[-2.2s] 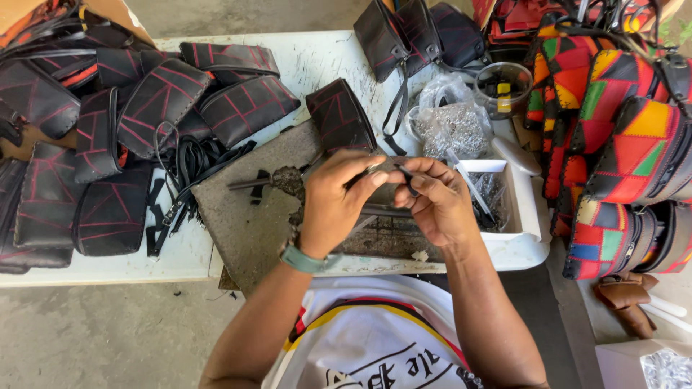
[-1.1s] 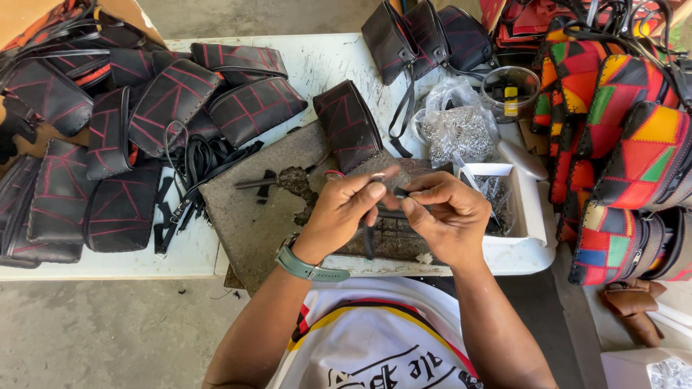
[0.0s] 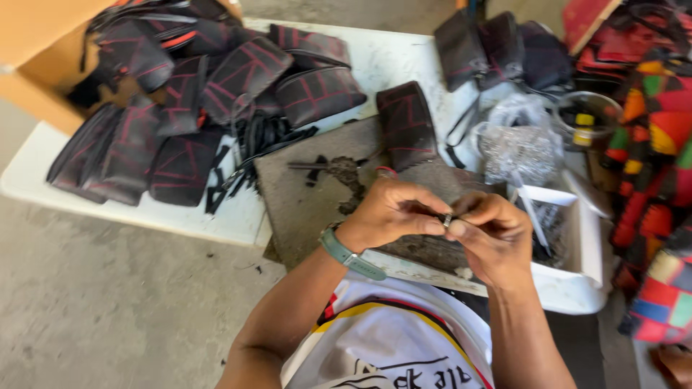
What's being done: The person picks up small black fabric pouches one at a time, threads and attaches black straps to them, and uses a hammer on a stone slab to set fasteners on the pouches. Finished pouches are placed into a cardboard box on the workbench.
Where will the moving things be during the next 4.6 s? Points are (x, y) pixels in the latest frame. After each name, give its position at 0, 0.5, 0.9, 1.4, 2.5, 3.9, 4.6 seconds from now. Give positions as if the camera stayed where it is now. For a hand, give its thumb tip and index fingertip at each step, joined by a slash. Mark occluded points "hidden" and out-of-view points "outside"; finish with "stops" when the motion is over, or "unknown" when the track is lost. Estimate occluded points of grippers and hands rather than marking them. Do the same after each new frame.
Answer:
black wrist strap with metal ring: (430, 213) (440, 217) (436, 224) (422, 214) (394, 255) (415, 217) (420, 221)
left hand: (441, 228)/(446, 214) (449, 230)/(457, 213) (459, 236)/(455, 219) (441, 225)/(443, 205) (419, 235)/(431, 216) (429, 230)/(428, 216) (435, 231)/(435, 213)
right hand: (455, 228)/(471, 228) (472, 227)/(476, 228) (469, 224)/(479, 227) (452, 234)/(467, 231) (451, 238)/(463, 235) (433, 227)/(443, 226) (441, 234)/(450, 231)

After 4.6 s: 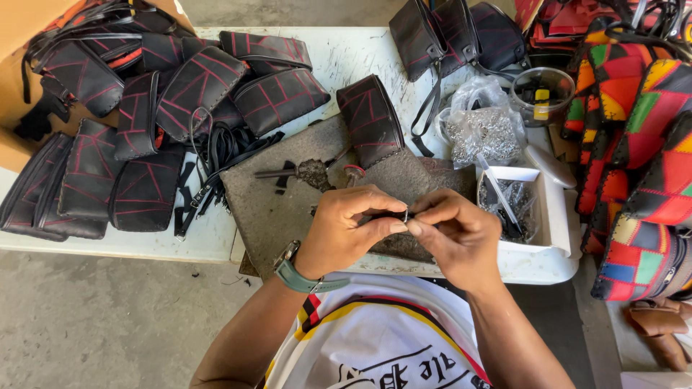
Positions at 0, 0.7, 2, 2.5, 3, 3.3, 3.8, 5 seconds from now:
black pouch with red line pattern: (370, 119) (370, 119) (370, 119) (370, 119) (370, 119) (370, 119) (365, 110) (410, 150)
black wrist strap with metal ring: (387, 216) (393, 222) (387, 210) (388, 214) (382, 204) (389, 244) (464, 236) (438, 256)
left hand: (402, 225)/(400, 207) (400, 233)/(401, 212) (400, 220)/(403, 199) (403, 228)/(407, 213) (391, 214)/(391, 199) (410, 232)/(419, 225) (409, 152)/(402, 152) (400, 174)/(395, 189)
right hand: (411, 227)/(419, 223) (423, 232)/(433, 228) (416, 228)/(427, 219) (416, 228)/(429, 222) (413, 213)/(421, 196) (417, 239)/(425, 218) (466, 185)/(458, 178) (426, 197)/(436, 189)

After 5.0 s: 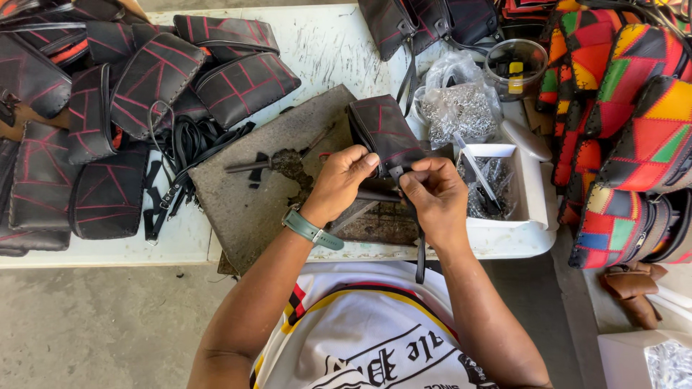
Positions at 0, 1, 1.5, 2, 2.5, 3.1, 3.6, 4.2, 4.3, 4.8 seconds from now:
black pouch with red line pattern: (385, 132) (379, 137) (382, 142) (383, 138) (396, 149) (394, 152) (389, 148) stops
black wrist strap with metal ring: (419, 238) (402, 237) (417, 238) (398, 238) (395, 242) (385, 238) (386, 224) (384, 228) (377, 229) (383, 224)
left hand: (376, 157)/(373, 174) (390, 179)/(394, 172) (387, 172)/(389, 181) (393, 184)/(390, 184) (383, 188)/(390, 178) (378, 182)/(384, 172) (371, 159)/(374, 161) (372, 166)/(377, 161) (371, 166)/(377, 160) (381, 168)/(379, 168)
right hand: (404, 180)/(414, 170) (398, 187)/(408, 176) (406, 182)/(421, 178) (415, 187)/(418, 178) (497, 169)/(502, 163) (482, 193)/(488, 186) (479, 198)/(481, 189) (487, 191)/(487, 185) (479, 191)/(483, 182) (495, 177)/(494, 174)

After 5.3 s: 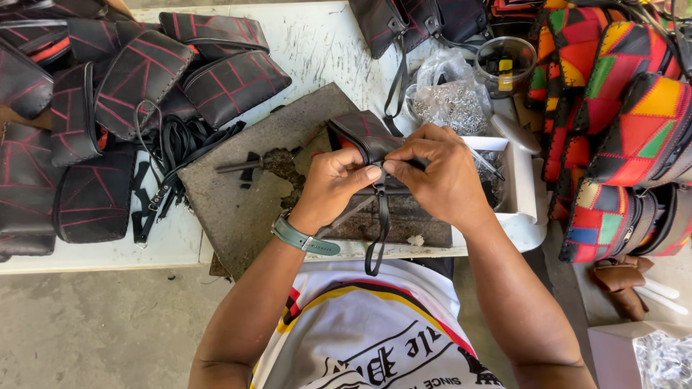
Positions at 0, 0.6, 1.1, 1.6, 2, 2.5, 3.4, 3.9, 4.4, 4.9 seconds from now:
black pouch with red line pattern: (365, 140) (361, 145) (359, 144) (370, 145) (364, 150) (357, 146) (350, 166) (375, 169) (380, 151) (383, 150)
black wrist strap with metal ring: (381, 230) (377, 233) (379, 234) (386, 234) (383, 242) (409, 230) (411, 248) (404, 249) (389, 119) (384, 118)
left hand: (375, 172)/(376, 173) (374, 176)/(371, 177) (373, 174)/(368, 178) (386, 179)/(382, 181) (379, 181)/(370, 187) (392, 181)/(385, 183) (408, 218)/(406, 217) (341, 163)/(361, 152) (364, 159)/(366, 153) (371, 156)/(372, 151)
right hand: (389, 165)/(394, 158) (391, 174)/(395, 165) (388, 173)/(391, 166) (398, 181)/(403, 174) (389, 186)/(395, 180) (402, 183)/(406, 174) (414, 208)/(410, 182) (385, 210)/(395, 166) (418, 149)/(443, 141) (400, 143)/(416, 122)

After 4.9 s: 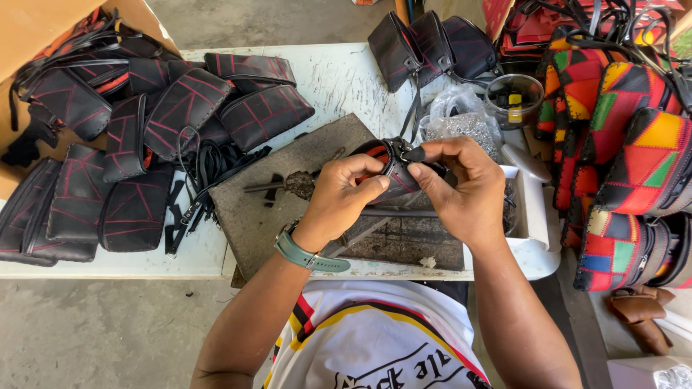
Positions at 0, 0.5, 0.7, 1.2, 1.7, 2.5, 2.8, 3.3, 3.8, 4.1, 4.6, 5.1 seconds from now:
black pouch with red line pattern: (397, 175) (394, 178) (389, 177) (398, 179) (403, 186) (398, 184) (396, 193) (393, 192) (401, 178) (406, 170) (416, 173) (417, 180)
black wrist strap with metal ring: (398, 147) (399, 148) (388, 124) (374, 129) (391, 138) (361, 143) (367, 148) (368, 148) (383, 138) (372, 136) (376, 136) (382, 146)
left hand: (386, 181)/(387, 177) (385, 183)/(386, 180) (378, 179)/(382, 176) (380, 180)/(373, 179) (385, 196)/(379, 193) (385, 199)/(379, 195) (383, 200)/(372, 199) (377, 200)/(369, 200) (381, 170)/(374, 174) (387, 169)/(384, 169) (400, 171)/(392, 176) (405, 190)/(395, 190)
right hand: (413, 169)/(427, 150) (410, 173)/(417, 164) (401, 191)/(401, 180) (494, 379)/(531, 364) (407, 178)/(416, 157) (395, 185)/(402, 157) (390, 196)/(398, 166) (407, 198)/(418, 170) (498, 207)/(494, 208) (491, 206)/(493, 202) (448, 206)/(451, 201) (420, 188)/(424, 181)

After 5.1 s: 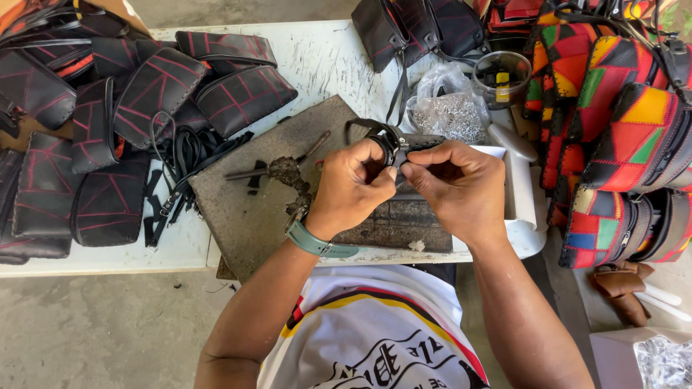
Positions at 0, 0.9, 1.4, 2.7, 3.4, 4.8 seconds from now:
black pouch with red line pattern: (404, 162) (411, 146) (408, 153) (369, 187) (372, 172) (308, 307)
black wrist strap with metal ring: (368, 128) (374, 118) (364, 123) (372, 158) (352, 134) (354, 271)
left hand: (392, 173)/(382, 173) (396, 153)/(384, 158) (393, 167)/(386, 167) (416, 217)/(405, 209) (358, 174)/(356, 181) (285, 267)/(276, 220)
right hand: (407, 170)/(412, 163) (431, 159)/(443, 155) (417, 172)/(422, 166) (423, 209)/(433, 158) (390, 189)/(405, 146) (346, 347)/(354, 314)

